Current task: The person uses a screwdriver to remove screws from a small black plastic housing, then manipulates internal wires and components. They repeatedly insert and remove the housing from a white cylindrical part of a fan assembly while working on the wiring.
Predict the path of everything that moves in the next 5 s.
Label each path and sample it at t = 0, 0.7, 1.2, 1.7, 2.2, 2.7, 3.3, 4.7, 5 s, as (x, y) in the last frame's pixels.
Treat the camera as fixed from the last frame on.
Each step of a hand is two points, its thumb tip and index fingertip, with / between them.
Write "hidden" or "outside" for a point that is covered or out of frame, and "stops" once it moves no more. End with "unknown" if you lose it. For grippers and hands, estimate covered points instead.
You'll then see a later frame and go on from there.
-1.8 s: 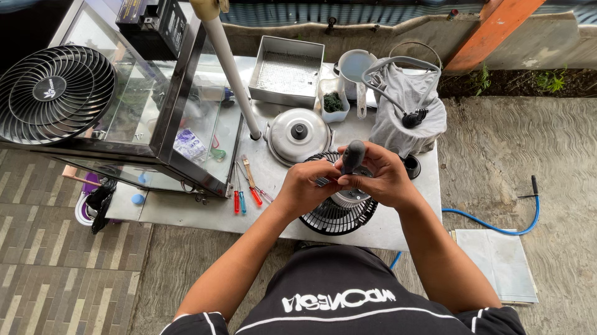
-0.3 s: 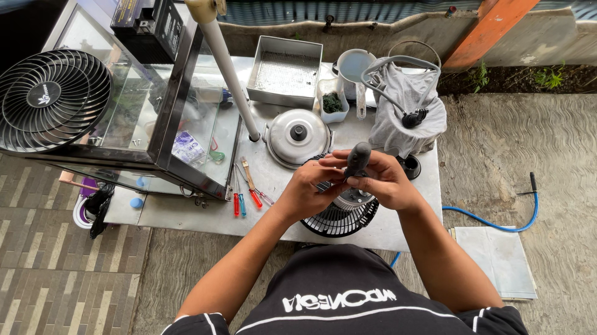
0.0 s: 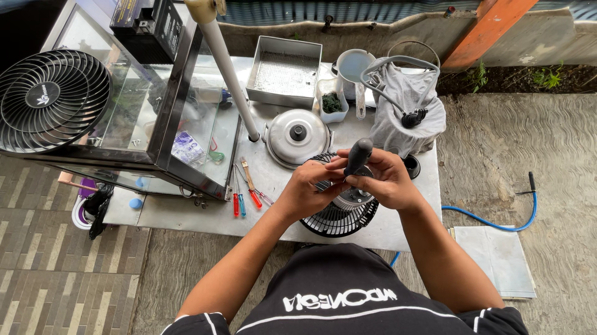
black-handled screwdriver: (357, 159) (356, 155) (384, 137) (380, 142) (384, 140) (396, 132) (370, 121) (213, 142) (210, 143)
left hand: (347, 189)/(349, 168) (341, 187)/(342, 172) (341, 193)/(337, 191) (333, 188)/(329, 187) (338, 181)/(345, 178) (345, 186)/(342, 177) (334, 160)/(341, 151) (155, 177)/(155, 168) (152, 170)/(154, 162)
right hand: (350, 181)/(342, 155) (348, 177)/(346, 152) (374, 155)/(379, 130) (371, 160)/(375, 137) (373, 158)/(378, 135) (389, 149)/(388, 131) (374, 127)/(361, 116) (206, 159)/(212, 144) (201, 159)/(207, 144)

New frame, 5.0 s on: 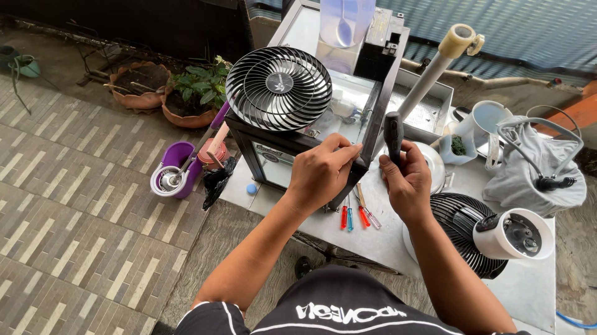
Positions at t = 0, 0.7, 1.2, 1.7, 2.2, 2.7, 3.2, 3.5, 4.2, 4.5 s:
black-handled screwdriver: (395, 144) (463, 160) outside (573, 181) (548, 193) (540, 198) (543, 200) (546, 201) (547, 204) (557, 209)
fan body with white cylinder and black grille: (479, 236) (479, 236) (485, 226) (483, 221) (477, 218) stops
motor with black plastic housing plate: (522, 234) (522, 234) (522, 234) (527, 213) (521, 214) stops
left hand: (354, 155)/(359, 149) (421, 182)/(431, 176) (516, 205)/(509, 181) (528, 246)/(512, 183) (520, 235)/(514, 188) (523, 235)/(514, 187) stops
right hand: (382, 157)/(387, 145) (462, 171)/(454, 159) (596, 194)/(590, 181) (569, 192)/(563, 176) (551, 210)/(532, 191) (542, 215)/(524, 197) (542, 217)/(528, 199) (545, 217)/(531, 199) (545, 221)/(531, 203) (552, 227)/(542, 212)

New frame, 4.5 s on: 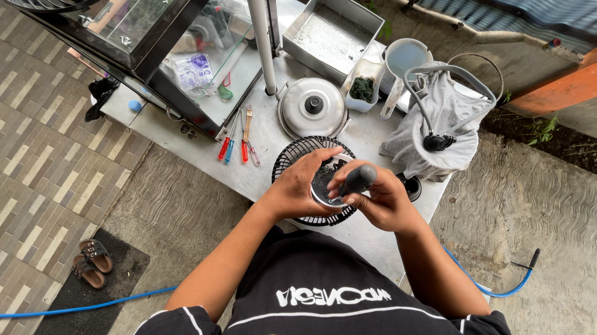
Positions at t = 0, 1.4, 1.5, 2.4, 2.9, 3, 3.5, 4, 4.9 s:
black-handled screwdriver: (357, 181) (350, 202) (351, 200) (350, 195) (344, 187) (341, 186) (343, 188) (348, 190) (345, 187)
fan body with white cylinder and black grille: (317, 184) (315, 201) (316, 202) (317, 200) stops
motor with black plastic housing plate: (326, 183) hidden hidden (331, 179) (331, 196) (332, 196) (331, 179) hidden hidden
left hand: (342, 210)/(338, 150) (339, 217)/(335, 206) (342, 217)/(339, 203) (339, 215)/(333, 204) (322, 202)/(329, 190) (326, 206)/(329, 196) (338, 212)/(328, 203) (340, 210)/(326, 198) (346, 214)/(332, 198)
right hand: (345, 199)/(340, 181) (341, 218)/(327, 179) (345, 218)/(335, 170) (342, 213)/(341, 185) (342, 204)/(336, 170) (344, 207)/(335, 174) (340, 218)/(335, 172) (335, 213)/(336, 170) (333, 206)/(338, 178)

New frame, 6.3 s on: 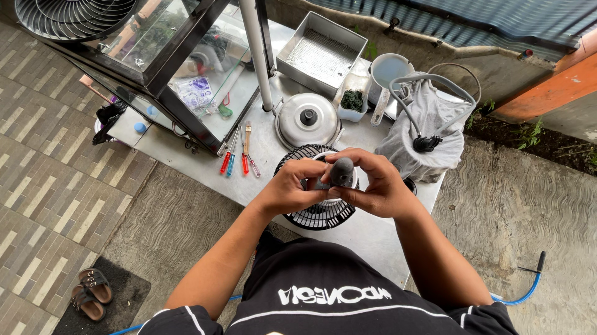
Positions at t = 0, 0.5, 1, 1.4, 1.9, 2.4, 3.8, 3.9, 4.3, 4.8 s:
black-handled screwdriver: (340, 173) (351, 171) (358, 179) (346, 170) (339, 169) (360, 171) (346, 164) (346, 171) (341, 164) (337, 167)
fan body with white cylinder and black grille: (318, 192) (318, 191) (317, 191) (318, 191) (317, 192) (317, 191) (298, 192) stops
left hand: (335, 198)/(324, 190) (334, 193)/(318, 191) (337, 197)/(323, 190) (333, 194)/(320, 188) (336, 195)/(320, 183) (336, 188)/(341, 184) (331, 194)/(333, 189) (330, 196)/(331, 189) (331, 193)/(335, 190) (329, 196)/(329, 194)
right hand: (332, 195)/(327, 160) (331, 193)/(327, 158) (325, 199)/(322, 158) (325, 189)/(320, 158) (327, 192)/(323, 159) (331, 192)/(331, 153) (331, 167)/(354, 160) (334, 176)/(355, 170) (328, 172)/(355, 157) (326, 175)/(342, 157)

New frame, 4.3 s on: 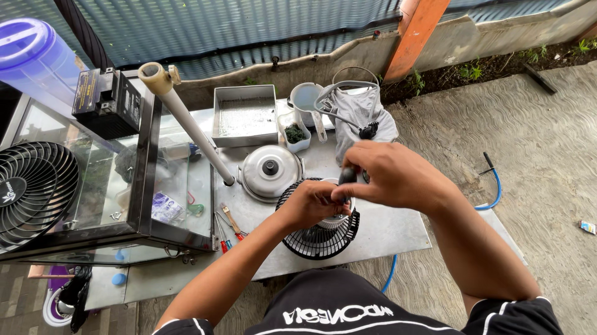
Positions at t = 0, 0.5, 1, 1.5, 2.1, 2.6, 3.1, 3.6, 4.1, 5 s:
black-handled screwdriver: (346, 181) (347, 185) (354, 193) (353, 196) (353, 195) (356, 195) (362, 191) (387, 172) (378, 134) (230, 193)
left hand: (345, 209)/(346, 205) (345, 213)/(344, 211) (346, 216)/(347, 211) (346, 217)/(349, 211) (347, 220)/(347, 214) (348, 218)/(350, 213) (335, 221)/(339, 212) (339, 221)/(339, 201) (318, 188)/(322, 174) (175, 247)/(166, 234)
right hand: (341, 193)/(352, 169) (343, 196)/(345, 175) (348, 205)/(350, 186) (350, 210)/(340, 192) (345, 216)/(341, 176) (343, 214)/(336, 164) (350, 220)/(346, 200) (360, 191)/(361, 175) (359, 150)/(357, 136) (243, 218)/(228, 203)

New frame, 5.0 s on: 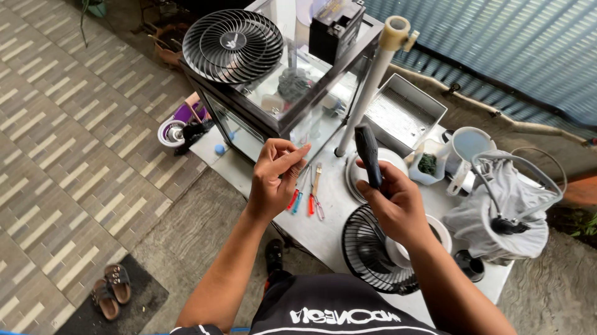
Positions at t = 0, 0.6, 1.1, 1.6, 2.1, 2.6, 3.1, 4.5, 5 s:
black-handled screwdriver: (369, 160) (318, 122) (344, 130) (434, 182) (445, 223) (435, 223) (454, 213) (488, 203) (483, 202)
fan body with white cylinder and black grille: (393, 248) (393, 248) (393, 248) (393, 248) (399, 236) (403, 237) (408, 240) stops
motor with black plastic housing plate: (428, 250) (428, 250) (428, 250) (422, 239) (417, 230) (422, 237) (427, 229) (455, 223) (457, 222)
left hand: (304, 160)/(310, 147) (273, 127)/(282, 112) (293, 141)/(298, 131) (371, 203)/(382, 183) (404, 262)/(425, 204) (413, 267)/(443, 223) (424, 262)/(443, 208) (410, 208)/(418, 210) (422, 219)/(427, 217)
right hand: (361, 186)/(359, 165) (303, 141)/(309, 125) (327, 149)/(335, 134) (412, 196)/(428, 184) (429, 241)/(440, 234) (431, 240)/(441, 239) (436, 230)/(443, 227) (471, 214)/(464, 224) (473, 217)/(466, 228)

